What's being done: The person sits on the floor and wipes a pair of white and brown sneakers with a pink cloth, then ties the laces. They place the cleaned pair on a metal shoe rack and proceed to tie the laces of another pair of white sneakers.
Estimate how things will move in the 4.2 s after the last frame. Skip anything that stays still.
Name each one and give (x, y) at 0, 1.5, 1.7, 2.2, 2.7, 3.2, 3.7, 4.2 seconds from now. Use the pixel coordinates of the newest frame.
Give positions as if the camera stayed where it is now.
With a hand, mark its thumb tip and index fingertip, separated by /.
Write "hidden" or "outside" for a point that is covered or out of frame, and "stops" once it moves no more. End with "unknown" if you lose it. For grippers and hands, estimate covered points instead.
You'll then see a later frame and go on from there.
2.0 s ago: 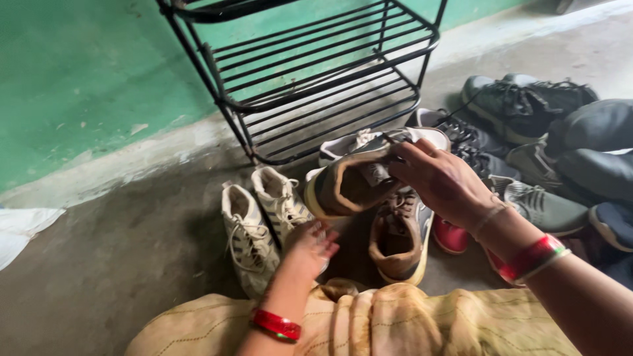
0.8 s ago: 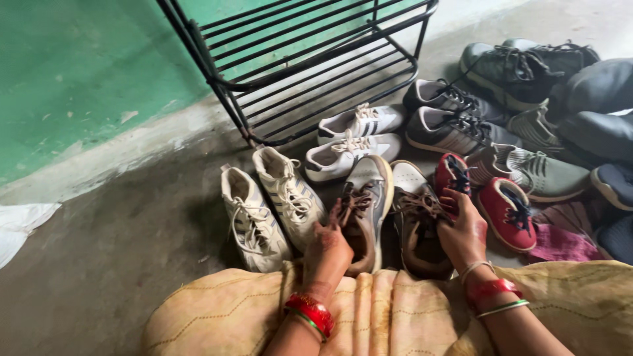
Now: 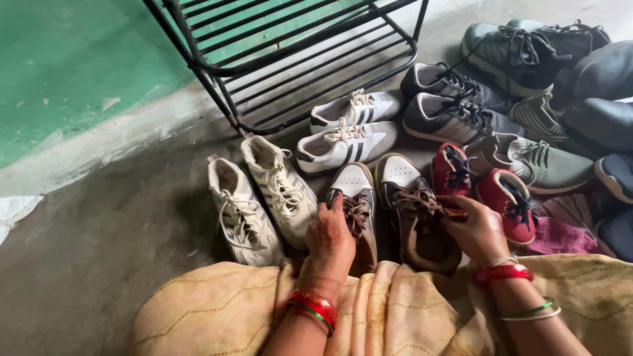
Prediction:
white and brown sneaker: (417, 213) (448, 193) (448, 193) (448, 193) (448, 193) (421, 208) (416, 198) (420, 198)
pink cloth: (562, 238) (586, 238) (566, 231) (499, 173) (428, 130) (389, 178) (438, 183) (434, 191)
left hand: (339, 222)/(336, 192) (540, 213)/(565, 195) (529, 219)/(553, 203) (471, 164)/(480, 149) (415, 170)/(410, 149) (402, 226)/(388, 208) (394, 218)/(386, 198) (394, 219)/(392, 186)
right hand: (441, 219)/(443, 196) (599, 227)/(578, 213) (577, 236)/(555, 228) (508, 158)/(505, 136) (445, 154)/(438, 124) (407, 189)/(396, 169) (449, 195)/(438, 177) (444, 204)/(438, 185)

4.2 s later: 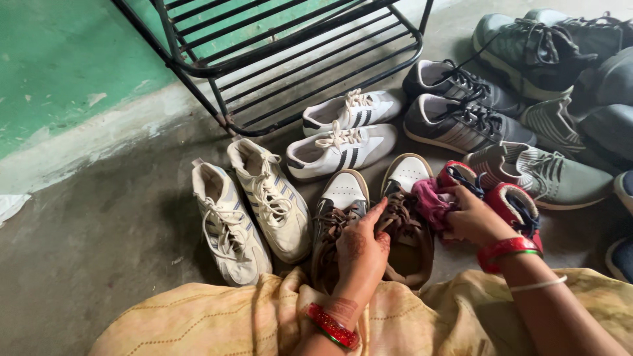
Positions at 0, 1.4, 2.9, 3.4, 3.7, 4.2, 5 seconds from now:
white and brown sneaker: (407, 221) (401, 221) (395, 215) (425, 216) (433, 221) (440, 243) (440, 243)
pink cloth: (432, 203) (412, 203) (447, 206) (450, 189) (466, 190) (468, 192) (421, 187)
left hand: (384, 234)/(384, 198) (384, 231)/(373, 216) (387, 236)/(375, 211) (412, 231)/(399, 207) (417, 235)/(403, 218) (389, 227)/(384, 203) (363, 240)/(369, 248)
right hand: (442, 217)/(436, 196) (440, 223)/(424, 197) (469, 223)/(459, 196) (476, 219)/(468, 190) (482, 211)/(473, 183) (484, 224)/(478, 195) (444, 215)/(430, 182)

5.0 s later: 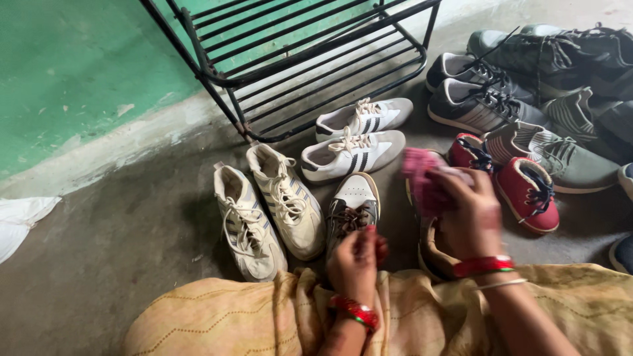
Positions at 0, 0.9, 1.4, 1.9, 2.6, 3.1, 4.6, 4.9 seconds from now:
white and brown sneaker: (352, 220) (356, 223) (364, 214) (381, 201) (367, 195) (363, 192) (370, 190) (369, 193)
pink cloth: (426, 181) (374, 208) (362, 181) (330, 168) (327, 200) (343, 219) (373, 214) (298, 214)
left hand: (373, 232)/(379, 240) (345, 247)/(349, 241) (336, 237)/(358, 226) (347, 229)/(376, 211) (326, 224)/(363, 206) (321, 228)/(358, 209) (330, 234)/(355, 220) (333, 234)/(362, 214)
right hand: (449, 206)/(435, 175) (415, 219)/(400, 194) (411, 210)/(399, 180) (405, 188)/(388, 174) (393, 235)/(376, 211) (402, 234)/(391, 209) (414, 229)/(412, 200) (401, 208)/(393, 188)

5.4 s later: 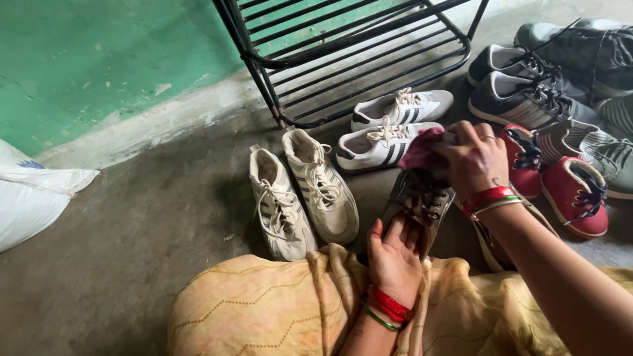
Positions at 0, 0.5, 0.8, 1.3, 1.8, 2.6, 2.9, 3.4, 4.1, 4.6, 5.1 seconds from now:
white and brown sneaker: (419, 198) (403, 185) (398, 187) (403, 196) (404, 208) stops
white and brown sneaker: (500, 222) (500, 222) (500, 222) (500, 222) (496, 210) (502, 207) (504, 211) (505, 212) (510, 214) (519, 215) (516, 216)
pink cloth: (425, 152) (435, 201) (450, 192) (491, 187) (528, 188) (553, 214) (600, 231) stops
left hand: (375, 222)/(411, 207) (363, 218)/(398, 202) (360, 220)/(389, 204) (387, 216)/(399, 206) (468, 243)/(471, 229) (473, 223)/(455, 217) (466, 232)/(453, 218) (459, 228)/(456, 203) (463, 232)/(463, 205) (483, 228)/(474, 220) (480, 227)/(479, 215)
right hand: (439, 165)/(431, 151) (429, 231)/(425, 208) (446, 217)/(440, 188) (487, 209)/(478, 188) (520, 214)/(508, 189) (527, 210)/(525, 194) (515, 213)/(507, 202) (481, 207)/(481, 206) (503, 194)/(505, 193) (516, 188)/(515, 186) (519, 189)/(518, 181)

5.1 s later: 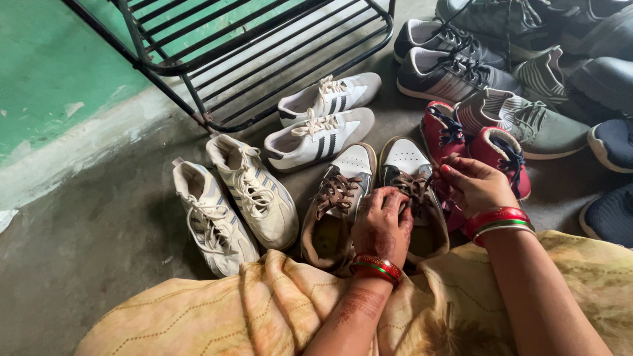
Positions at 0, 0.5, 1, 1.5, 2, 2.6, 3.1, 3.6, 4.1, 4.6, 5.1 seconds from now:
left hand: (408, 211)/(406, 199) (405, 202)/(398, 199) (377, 187)/(378, 188) (357, 187)/(365, 189) (349, 185)/(360, 192) (390, 207)/(387, 192) (397, 205)/(389, 198) (363, 188)/(364, 189) (343, 188)/(320, 174) (389, 205)/(378, 191) (384, 202)/(381, 202)
right hand: (449, 168)/(449, 159) (432, 189)/(426, 187) (422, 186)/(418, 187) (416, 186)/(413, 189) (436, 166)/(432, 168) (429, 174)/(423, 153) (420, 203)/(415, 186) (462, 166)/(450, 169) (460, 165)/(455, 161) (441, 186)/(458, 201) (443, 186)/(448, 187)

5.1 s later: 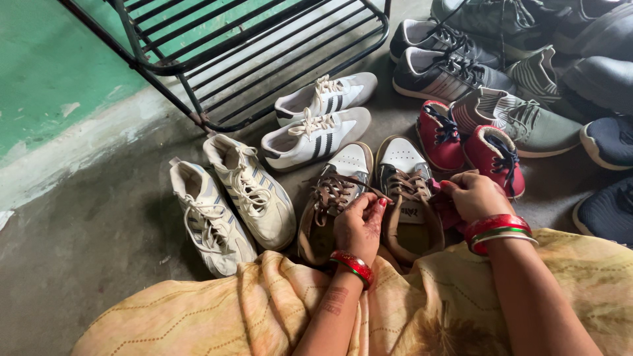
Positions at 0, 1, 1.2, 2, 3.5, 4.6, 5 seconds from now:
left hand: (383, 201)/(381, 202) (384, 195)/(384, 188) (392, 198)/(387, 183) (392, 204)/(386, 197) (382, 196)/(379, 196) (362, 194)/(365, 195) (381, 203)/(374, 174)
right hand: (442, 185)/(447, 186) (394, 211)/(390, 187) (395, 200)/(390, 184) (412, 178)/(411, 159) (418, 180)/(423, 166) (485, 159)/(480, 151) (453, 177)/(452, 157)

